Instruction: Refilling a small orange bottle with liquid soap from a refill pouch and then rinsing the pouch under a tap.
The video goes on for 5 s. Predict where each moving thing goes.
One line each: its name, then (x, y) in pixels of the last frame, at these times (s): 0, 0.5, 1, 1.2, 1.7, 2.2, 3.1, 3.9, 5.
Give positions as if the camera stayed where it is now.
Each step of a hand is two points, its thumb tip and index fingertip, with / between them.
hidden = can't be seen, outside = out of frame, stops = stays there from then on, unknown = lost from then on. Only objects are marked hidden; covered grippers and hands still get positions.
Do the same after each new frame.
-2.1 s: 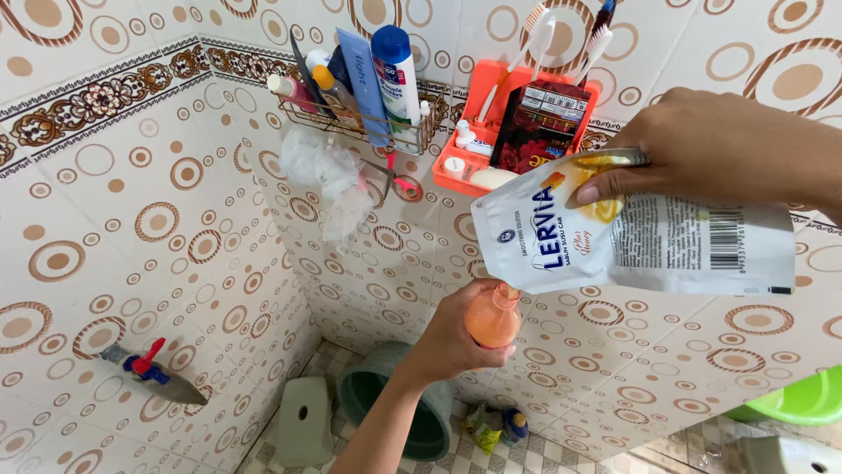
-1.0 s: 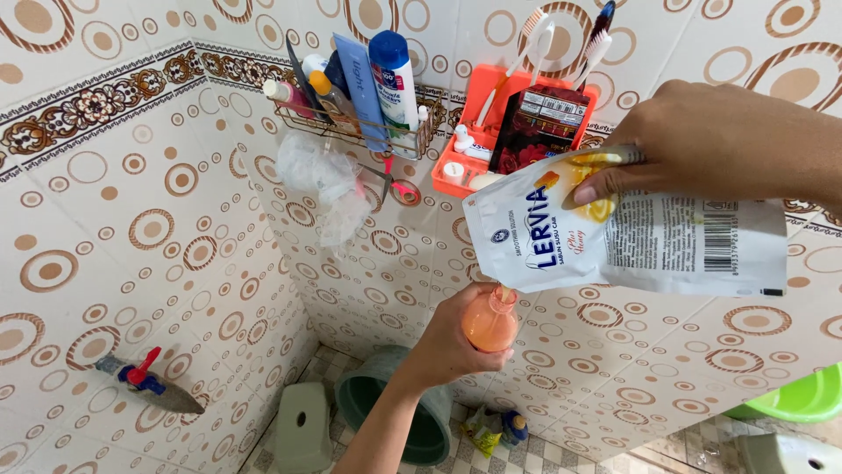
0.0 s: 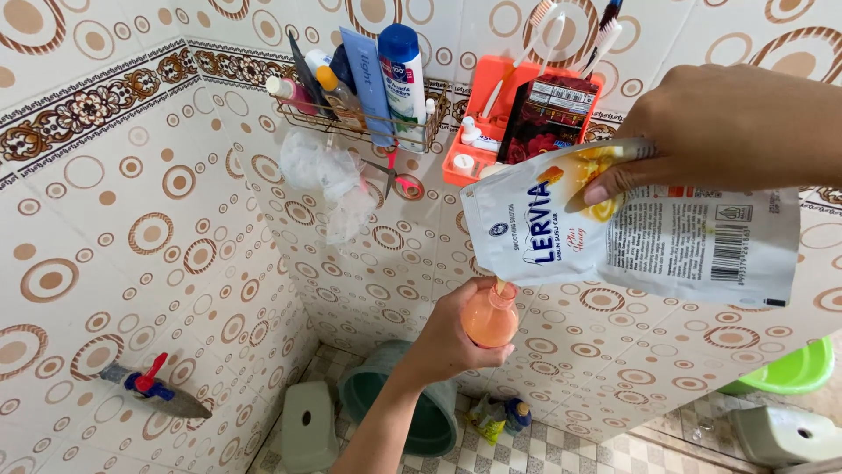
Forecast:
white Lervia soap refill pouch: (629, 226) (634, 230) (641, 236) (640, 237) (632, 237) (629, 236) (633, 237) (638, 240) (637, 243)
right hand: (603, 196)/(650, 170) (609, 210)/(668, 181) (618, 217)/(667, 181) (616, 219)/(666, 183) (606, 221)/(639, 183) (602, 224)/(645, 186) (609, 217)/(641, 184) (613, 221)/(646, 185) (615, 223)/(657, 191)

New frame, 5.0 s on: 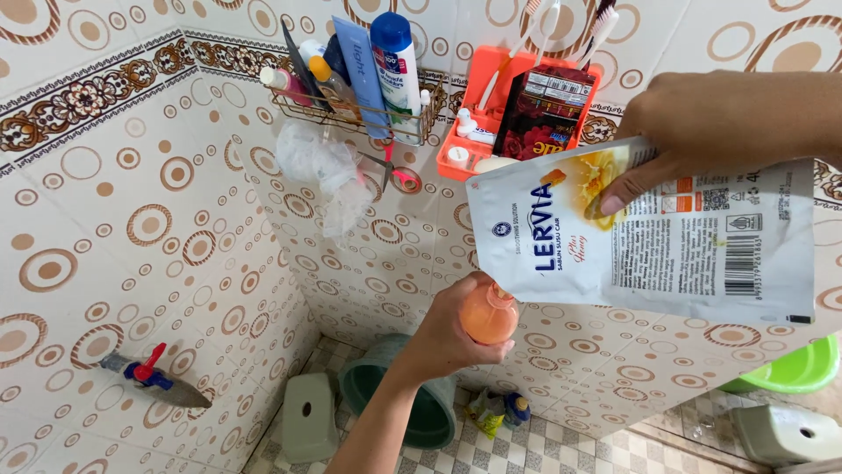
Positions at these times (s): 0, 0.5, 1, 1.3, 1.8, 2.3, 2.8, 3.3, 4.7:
white Lervia soap refill pouch: (638, 233) (639, 246) (636, 259) (633, 262) (629, 272) (624, 275) (563, 255) (563, 268) (597, 322)
small orange bottle: (488, 316) (488, 323) (493, 327) (494, 329) (496, 331) (486, 330) (499, 352) (492, 350) (497, 392)
left hand: (512, 348)/(507, 298) (513, 353)/(509, 303) (516, 359)/(516, 306) (516, 362)/(518, 309) (519, 368)/(521, 309) (506, 370)/(519, 305) (512, 390)/(526, 335) (511, 385)/(522, 329) (502, 425)/(530, 378)
right hand: (615, 213)/(659, 179) (608, 233)/(624, 214) (607, 247)/(623, 227) (608, 250)/(625, 221) (602, 263)/(618, 235) (624, 266)/(608, 260) (582, 262)/(572, 269) (552, 351)/(555, 307) (565, 389)/(567, 361)

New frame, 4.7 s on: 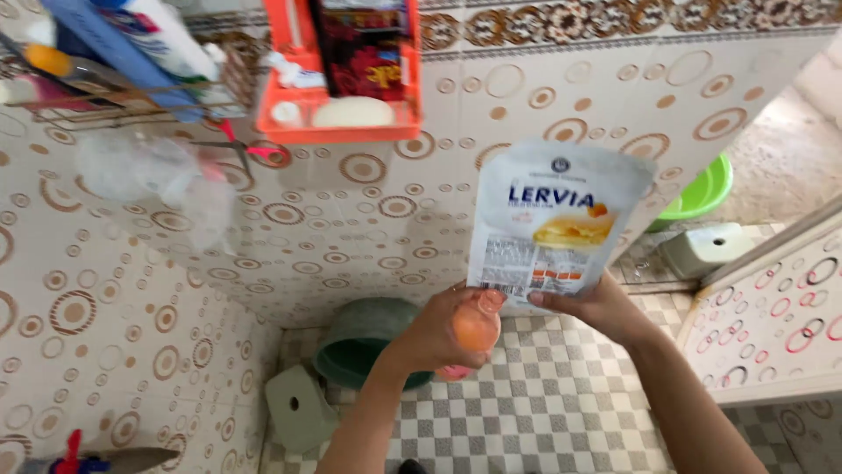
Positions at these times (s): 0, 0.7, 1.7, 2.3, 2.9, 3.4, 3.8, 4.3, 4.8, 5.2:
white Lervia soap refill pouch: (553, 225) (559, 288) (515, 332) (510, 333) (512, 329) (506, 336) (512, 351) (502, 356) (498, 349) (510, 347)
small orange bottle: (474, 329) (513, 402) (482, 372) (476, 362) (475, 358) (473, 362) (473, 366) (473, 359) stops
left hand: (486, 359)/(502, 303) (537, 410)/(515, 368) (492, 369)/(491, 359) (483, 363)/(482, 356) (484, 360)/(482, 356) (482, 365)/(480, 360) (483, 370)/(480, 362) (514, 384)/(502, 374) (519, 381)/(512, 366) (512, 371)/(514, 368)
right hand: (539, 301)/(534, 273) (566, 343)/(557, 310) (515, 353)/(517, 339) (512, 351)/(514, 341) (513, 346)/(512, 340) (512, 351)/(509, 345) (522, 367)/(520, 364) (517, 375)/(513, 366) (521, 382)/(511, 365) (522, 368)/(519, 362)

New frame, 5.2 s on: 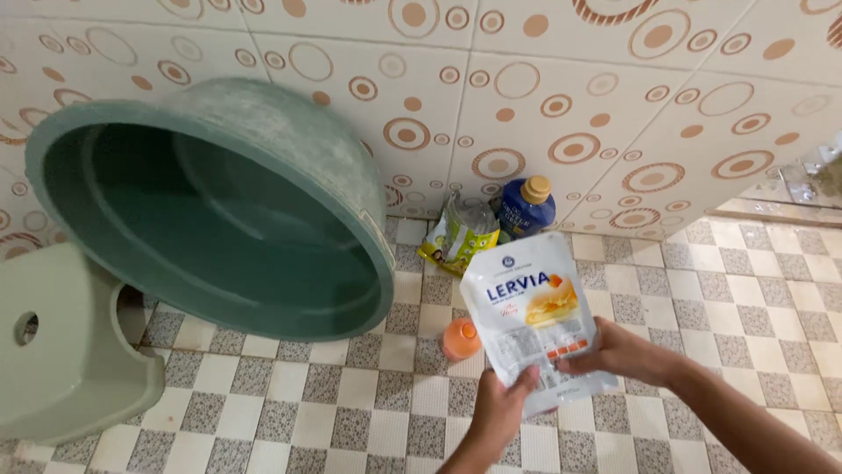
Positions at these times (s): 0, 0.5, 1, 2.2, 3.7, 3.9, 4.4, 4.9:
white Lervia soap refill pouch: (537, 321) (552, 331) (561, 350) (573, 368) (580, 359) stops
left hand: (537, 372)/(540, 363) (547, 378)/(546, 373) (549, 386)/(550, 370) (554, 380)/(543, 357) (542, 364)/(541, 351) stops
right hand: (563, 371)/(553, 354) (568, 376)/(556, 340) (570, 368)/(560, 336) (569, 369)/(554, 342) (555, 337)/(568, 308) (558, 333)/(567, 307) (554, 322)/(570, 316) (553, 324)/(559, 325)

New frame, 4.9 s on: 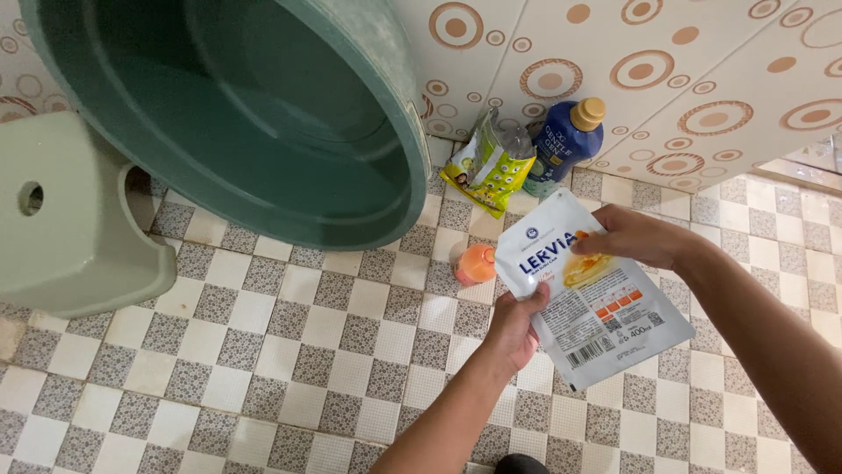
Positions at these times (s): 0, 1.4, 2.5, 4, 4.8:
left hand: (544, 286)/(550, 279) (538, 273)/(537, 262) (531, 269)/(537, 261) (532, 263)/(540, 253) (524, 259)/(539, 254)
right hand: (571, 252)/(572, 256) (557, 259)/(569, 249) (564, 253)/(549, 222) (540, 256)/(517, 234) (533, 254)/(523, 243)

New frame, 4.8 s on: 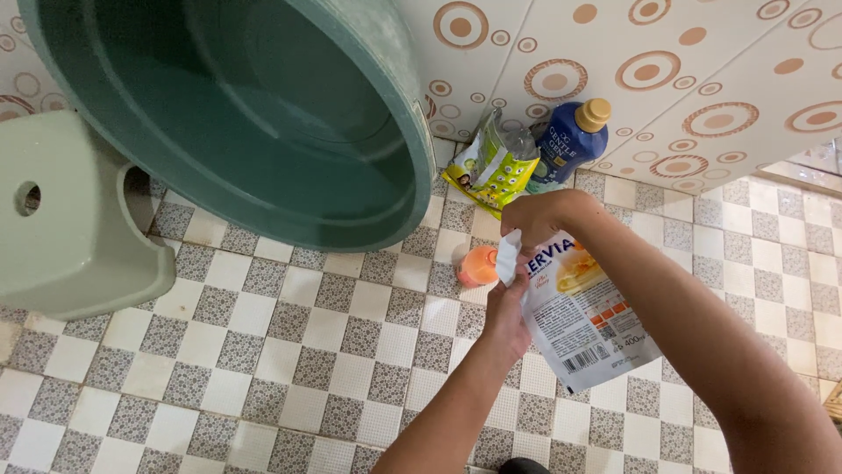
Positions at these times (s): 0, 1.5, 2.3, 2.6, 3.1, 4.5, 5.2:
white Lervia soap refill pouch: (579, 303) (576, 301) (573, 307) (573, 309) (566, 276) (521, 150) (510, 152)
left hand: (520, 267)/(534, 261) (505, 267)/(529, 269) (495, 259)/(520, 258) (476, 263)/(517, 264) (549, 331)/(548, 294) (502, 240)/(496, 225) (511, 244)/(500, 229)
right hand: (529, 262)/(519, 251) (505, 264)/(514, 256) (503, 267)/(515, 271) (511, 269)/(525, 265) (538, 220)/(557, 201) (529, 239)/(528, 223) (513, 247)/(517, 222)

